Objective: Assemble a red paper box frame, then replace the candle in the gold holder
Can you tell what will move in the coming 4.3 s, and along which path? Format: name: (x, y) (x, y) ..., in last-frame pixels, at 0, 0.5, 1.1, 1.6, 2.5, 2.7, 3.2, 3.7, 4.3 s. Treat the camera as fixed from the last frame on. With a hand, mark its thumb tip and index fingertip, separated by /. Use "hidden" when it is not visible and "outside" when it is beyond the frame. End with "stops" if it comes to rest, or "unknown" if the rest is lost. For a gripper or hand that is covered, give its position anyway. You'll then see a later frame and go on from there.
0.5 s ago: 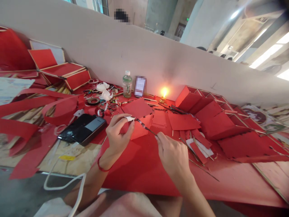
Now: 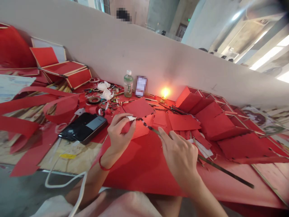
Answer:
thin bamboo glue stick: (190, 151) (215, 151) (169, 138) (170, 131) (164, 110) (162, 109) (161, 110) (156, 118) (191, 135)
left hand: (133, 121)/(135, 120) (134, 121)/(136, 120) (134, 121)/(136, 120) (135, 121)/(136, 120) (141, 120)/(139, 115) (145, 118)/(143, 112) (145, 117)/(148, 112) stops
right hand: (167, 136)/(160, 128) (185, 128)/(184, 122) (163, 136)/(159, 134) (167, 128)/(163, 124) (156, 117)/(157, 116) (154, 116)/(154, 115) (154, 118)/(154, 118) (156, 118)/(154, 118) (190, 122)/(188, 130)

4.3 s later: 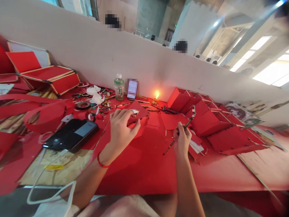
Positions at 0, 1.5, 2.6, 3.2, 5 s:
red paper box frame: (135, 119) (129, 121) stops
thin bamboo glue stick: (181, 133) (185, 145) (185, 145) (185, 146) (165, 120)
left hand: (137, 118)/(137, 114) (182, 142)/(165, 135) (180, 142)/(164, 133) (180, 141)/(165, 131) (155, 145)/(150, 142)
right hand: (178, 121)/(178, 128) (183, 138)/(178, 144) (181, 138)/(178, 145) (180, 137)/(177, 145) (153, 119)/(153, 123)

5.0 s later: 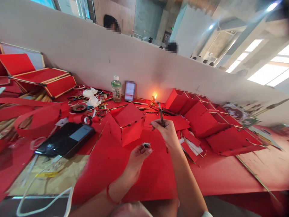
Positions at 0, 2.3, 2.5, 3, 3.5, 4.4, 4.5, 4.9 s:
thin bamboo glue stick: (163, 122) hidden (227, 130) (209, 133) (172, 140) (159, 138) (158, 138) (130, 147)
left hand: (153, 149)/(148, 146) (126, 156)/(126, 157) (111, 154)/(111, 152) (128, 157)/(126, 153) (115, 143)/(116, 139) (133, 103)/(133, 97) (134, 103)/(135, 96) (133, 99)/(139, 93)

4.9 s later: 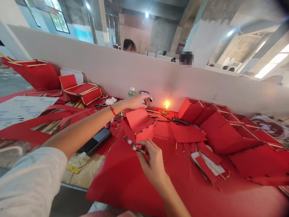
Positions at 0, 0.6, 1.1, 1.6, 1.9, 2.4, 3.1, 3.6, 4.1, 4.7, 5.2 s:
red paper box frame: (138, 127) (136, 129) (135, 132) (133, 132) (134, 130) (133, 131) (131, 133) (132, 134) (133, 134) stops
thin bamboo glue stick: (141, 151) (134, 151) (145, 149) (148, 147) (151, 145) (144, 145) (144, 143) (149, 140) (152, 140) (158, 140) (157, 138)
left hand: (146, 107)/(152, 102) (139, 119)/(146, 106) (139, 117)/(143, 105) (138, 119)/(140, 112) (134, 115)/(135, 107) (128, 112)/(130, 105) (120, 119)/(121, 112) (120, 129)/(122, 125) (122, 115)/(113, 114) (121, 117)/(116, 116) (121, 116)/(116, 115)
right hand: (140, 150)/(136, 147) (135, 142)/(136, 147) (145, 141)/(143, 145) (147, 140)/(146, 145) (149, 137)/(149, 133) (146, 133)/(142, 131) (145, 135)/(142, 133) (146, 134)/(144, 134) (148, 134)/(145, 134) (150, 133)/(148, 130) (148, 133)/(145, 134)

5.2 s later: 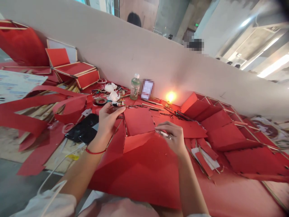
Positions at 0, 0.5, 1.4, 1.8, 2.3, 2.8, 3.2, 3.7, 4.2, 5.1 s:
red paper box frame: (139, 127) (140, 128) (143, 127) (143, 127) (141, 128) (139, 128) (140, 127) (140, 126) (141, 127) (151, 122)
thin bamboo glue stick: (168, 136) (168, 122) (171, 130) (171, 131) (153, 152) (143, 150) (143, 150) (143, 149) (184, 144) (179, 119)
left hand: (127, 108)/(120, 106) (127, 108)/(121, 106) (133, 133)/(129, 125) (137, 126)/(137, 125) (126, 131)/(130, 134) (127, 139)/(120, 131) (128, 139)/(124, 133) (127, 137)/(130, 137) (127, 135)/(128, 136) (144, 125)/(146, 127)
right hand: (157, 129)/(154, 130) (157, 127)/(157, 129) (162, 127)/(161, 131) (161, 127)/(159, 130) (150, 134)/(147, 129) (145, 135)/(136, 131) (147, 134)/(135, 132) (147, 134)/(135, 132) (176, 134)/(172, 133) (174, 127)/(171, 128)

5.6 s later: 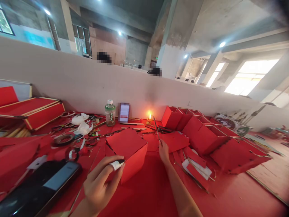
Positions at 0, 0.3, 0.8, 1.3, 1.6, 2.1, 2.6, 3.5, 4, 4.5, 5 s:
red paper box frame: (128, 152) (129, 152) (131, 155) (130, 155) (130, 155) (131, 155) (130, 155) (129, 157) (129, 158) (130, 157) (131, 157)
thin bamboo glue stick: (157, 131) (157, 131) (157, 132) (157, 132) (157, 132) (158, 133) (157, 132) (155, 130) (168, 149) (167, 162) (166, 179)
right hand: (160, 140)/(157, 140) (160, 141)/(157, 140) (160, 141)/(157, 139) (160, 141)/(157, 139) (160, 141)/(157, 139) (160, 141)/(157, 139) (160, 141)/(157, 139) (157, 139)/(154, 139) (176, 166)/(171, 164) unknown

